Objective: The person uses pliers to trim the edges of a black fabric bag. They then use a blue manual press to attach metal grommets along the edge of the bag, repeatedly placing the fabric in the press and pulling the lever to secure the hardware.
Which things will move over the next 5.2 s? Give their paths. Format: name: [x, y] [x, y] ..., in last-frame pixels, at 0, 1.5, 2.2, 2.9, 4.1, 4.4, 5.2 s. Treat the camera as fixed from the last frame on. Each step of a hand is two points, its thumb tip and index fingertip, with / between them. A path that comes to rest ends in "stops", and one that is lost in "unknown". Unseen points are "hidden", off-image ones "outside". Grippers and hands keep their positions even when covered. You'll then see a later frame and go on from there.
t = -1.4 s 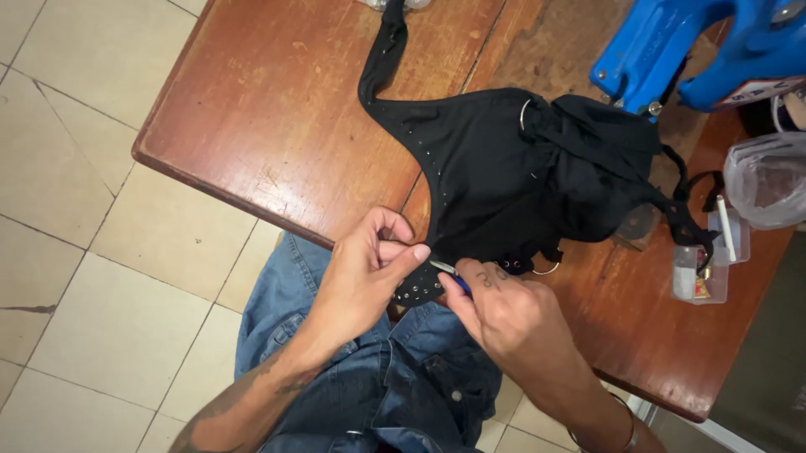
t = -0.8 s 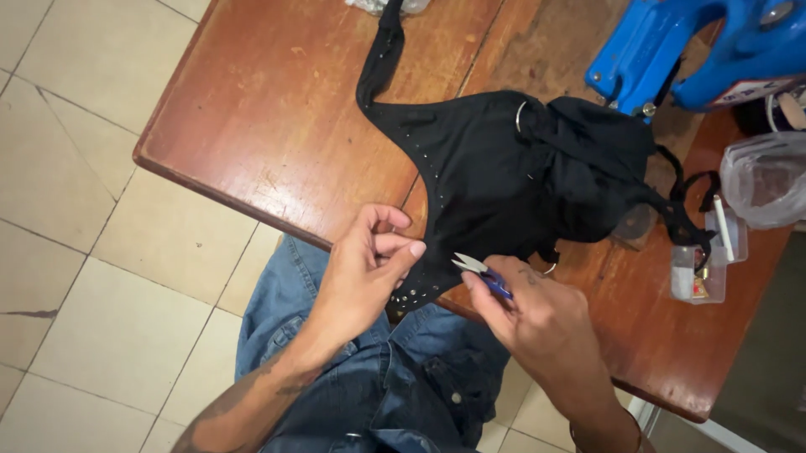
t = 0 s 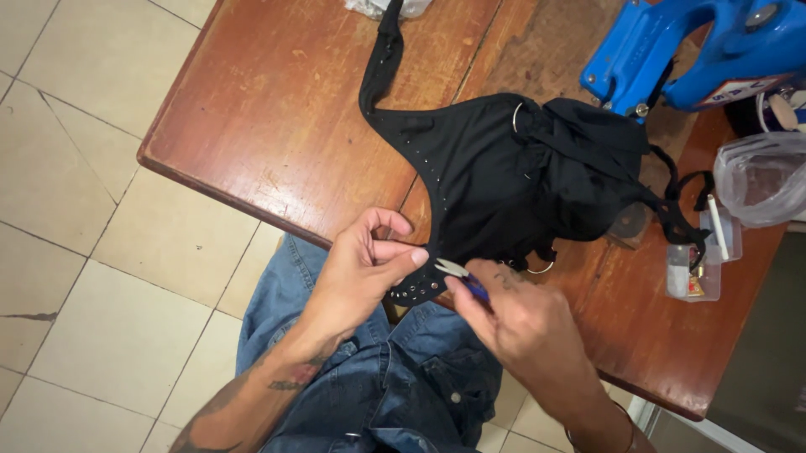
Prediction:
blue-handled thread snips: [466, 278] [466, 279] [460, 278] [456, 273] [465, 273] [465, 273] [495, 271]
right hand: [449, 292]/[464, 274] [447, 286]/[465, 275] [445, 283]/[464, 272] [441, 284]/[461, 275] [449, 281]/[469, 280] [448, 281]/[468, 283] [475, 280]/[494, 268]

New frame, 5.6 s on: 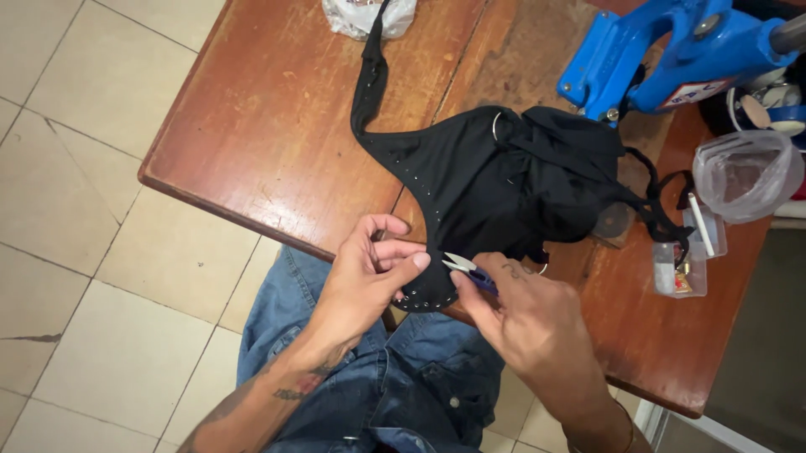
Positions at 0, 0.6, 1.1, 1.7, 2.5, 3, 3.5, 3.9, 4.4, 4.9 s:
blue-handled thread snips: [474, 272] [476, 276] [476, 273] [472, 271] [484, 263] [473, 263] [471, 263] [474, 262] [485, 250] [473, 250]
left hand: [425, 257]/[404, 237] [430, 262]/[408, 239] [429, 262]/[408, 241] [430, 264]/[409, 243] [430, 252]/[406, 230] [432, 253]/[407, 233] [432, 255]/[408, 234] [433, 254]/[408, 234] [428, 241]/[399, 219] [430, 242]/[405, 221]
right hand: [455, 284]/[473, 269] [461, 287]/[477, 277] [459, 286]/[479, 277] [458, 280]/[480, 285] [467, 274]/[488, 274] [459, 273]/[481, 273] [457, 272]/[477, 277] [461, 270]/[483, 279] [469, 259]/[489, 257] [457, 260]/[479, 262]

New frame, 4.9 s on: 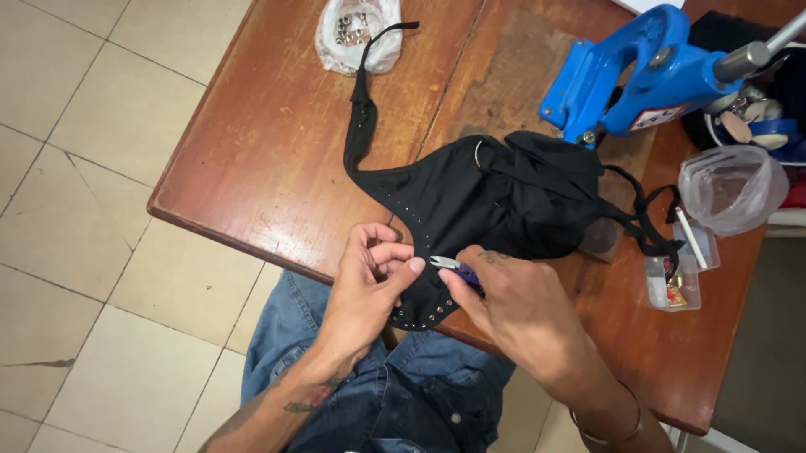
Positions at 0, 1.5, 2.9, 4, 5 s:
blue-handled thread snips: [460, 268] [455, 269] [452, 257] [459, 253] [451, 245]
left hand: [418, 261]/[395, 241] [424, 263]/[397, 245] [421, 252]/[391, 231] [420, 250]/[392, 235] [421, 244]/[388, 225]
right hand: [445, 278]/[466, 279] [443, 276]/[468, 284] [445, 272]/[471, 272] [452, 267]/[479, 269] [446, 258]/[472, 258]

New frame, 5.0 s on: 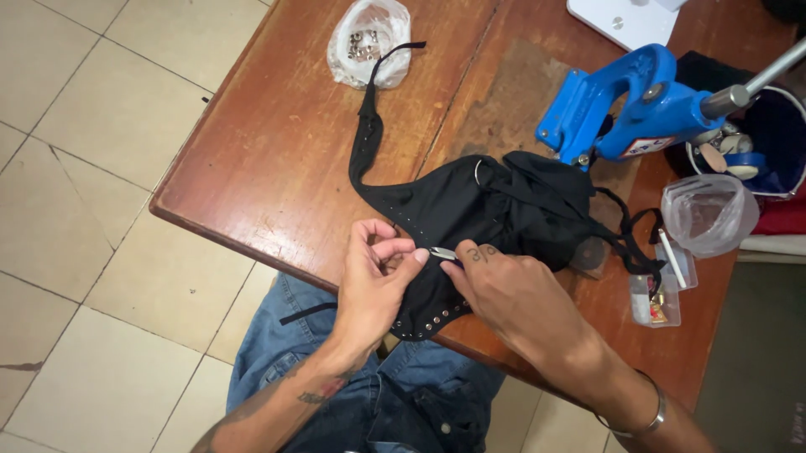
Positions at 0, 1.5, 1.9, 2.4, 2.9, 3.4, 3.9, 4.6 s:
blue-handled thread snips: [452, 257] [453, 244] [449, 245] [447, 246] [465, 237] [454, 236] stops
left hand: [422, 254]/[389, 235] [419, 242]/[383, 223] [420, 244]/[385, 224] [420, 247]/[387, 226] [419, 240]/[383, 218] [419, 238]/[383, 217] [419, 241]/[385, 220] [421, 242]/[388, 222]
right hand: [447, 269]/[471, 270] [445, 256]/[467, 258] [444, 257]/[465, 260] [444, 259]/[465, 265] [456, 249]/[479, 253] [447, 246]/[473, 252] [446, 251]/[470, 255] [448, 252]/[467, 260]

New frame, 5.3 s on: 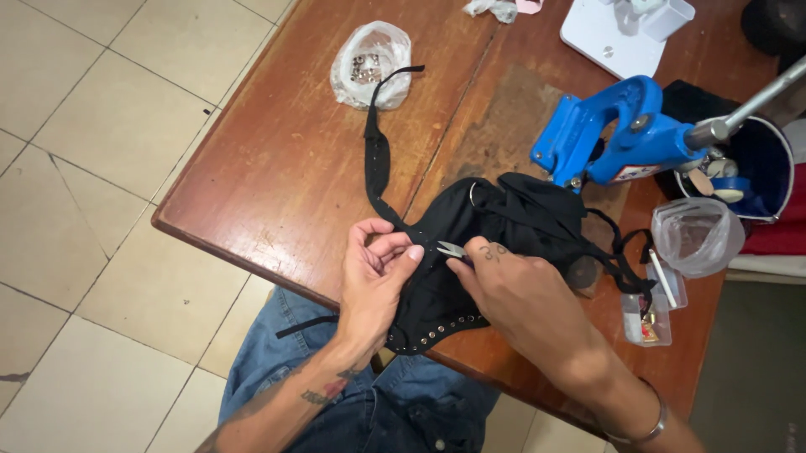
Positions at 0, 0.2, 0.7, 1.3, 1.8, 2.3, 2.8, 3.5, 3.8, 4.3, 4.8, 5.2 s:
right hand: [452, 264]/[479, 272] [448, 262]/[473, 272] [445, 263]/[470, 273] [453, 270]/[463, 266] [457, 263]/[484, 269] [450, 259]/[481, 267] [448, 266]/[474, 273] [447, 263]/[472, 273] [446, 264]/[473, 274] [461, 267]/[488, 276] [445, 260]/[473, 268] [445, 259]/[473, 270]

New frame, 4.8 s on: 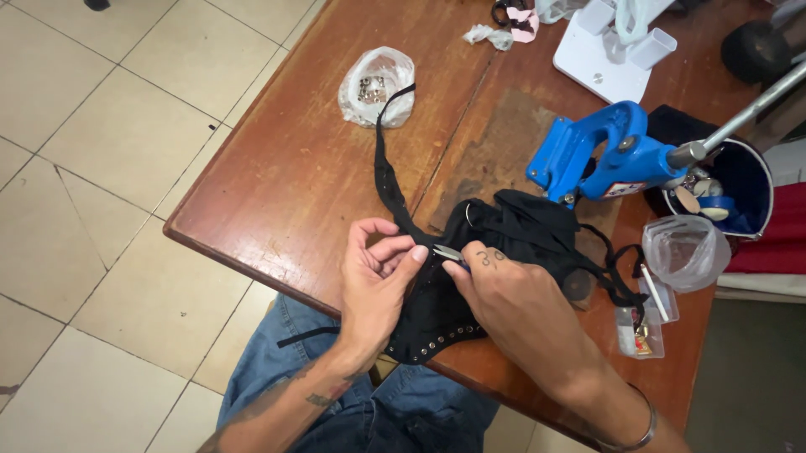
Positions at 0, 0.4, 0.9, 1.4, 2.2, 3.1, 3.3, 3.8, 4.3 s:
blue-handled thread snips: [457, 257] [456, 258] [454, 257] [474, 259] [453, 256] [469, 264] [470, 262] [453, 258] [453, 258]
right hand: [446, 270]/[473, 279] [447, 270]/[474, 281] [445, 271]/[472, 282] [464, 275]/[490, 287] [444, 269]/[472, 278] [458, 279]/[487, 291] [457, 276]/[484, 288] [440, 273]/[467, 283] [442, 271]/[470, 282]

